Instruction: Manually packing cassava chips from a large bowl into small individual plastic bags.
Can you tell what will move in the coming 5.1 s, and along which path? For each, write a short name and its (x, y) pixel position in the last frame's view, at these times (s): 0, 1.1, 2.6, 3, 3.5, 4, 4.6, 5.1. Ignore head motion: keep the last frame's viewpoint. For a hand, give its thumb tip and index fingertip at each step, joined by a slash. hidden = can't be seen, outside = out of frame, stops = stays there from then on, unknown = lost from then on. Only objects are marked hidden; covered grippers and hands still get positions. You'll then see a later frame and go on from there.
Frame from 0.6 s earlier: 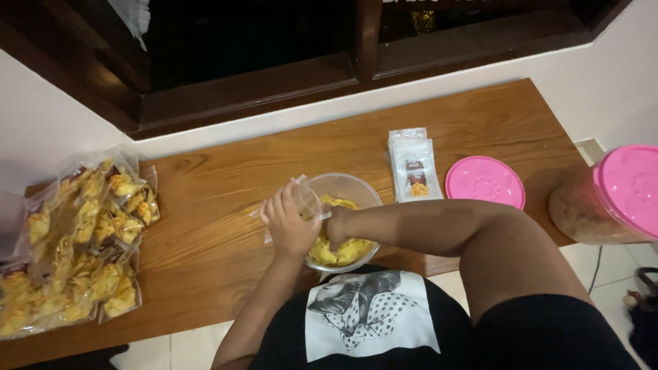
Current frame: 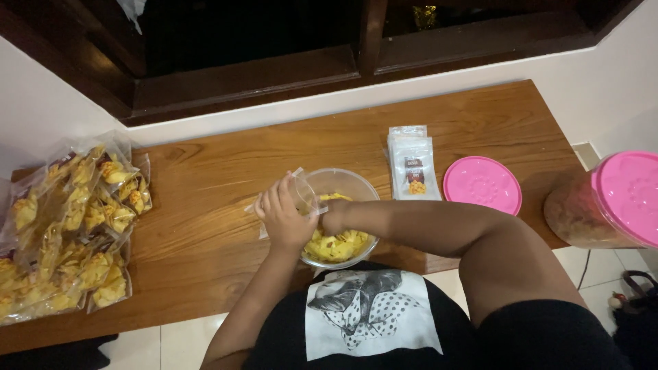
small clear plastic bag: (294, 198) (296, 203) (318, 204) (329, 203) (333, 203) stops
handful of yellow cassava chips: hidden (347, 201) (366, 177) (353, 185) (349, 185) (347, 186) stops
left hand: (314, 202)/(289, 174) (320, 217)/(290, 181) (341, 216)/(315, 173) (350, 218)/(326, 174) (350, 220)/(326, 178) stops
right hand: (319, 237)/(317, 220) (343, 213)/(342, 199) (366, 195)/(356, 166) (353, 198)/(344, 172) (347, 193)/(340, 173) (343, 193)/(337, 180) (357, 193)/(350, 178) (343, 192)/(337, 181)

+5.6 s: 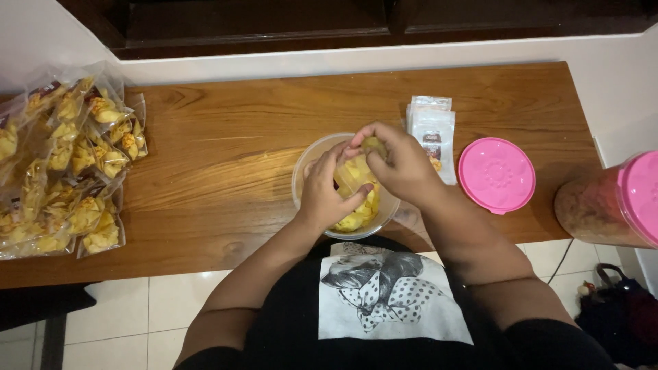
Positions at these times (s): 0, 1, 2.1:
small clear plastic bag: (351, 175) (302, 167) (321, 174)
handful of yellow cassava chips: (362, 164) (306, 174) (322, 176)
left hand: (374, 189)/(349, 143) (327, 190)/(299, 137) (340, 184)/(321, 144)
right hand: (367, 153)/(350, 141) (337, 179)/(339, 168) (343, 222)/(343, 203)

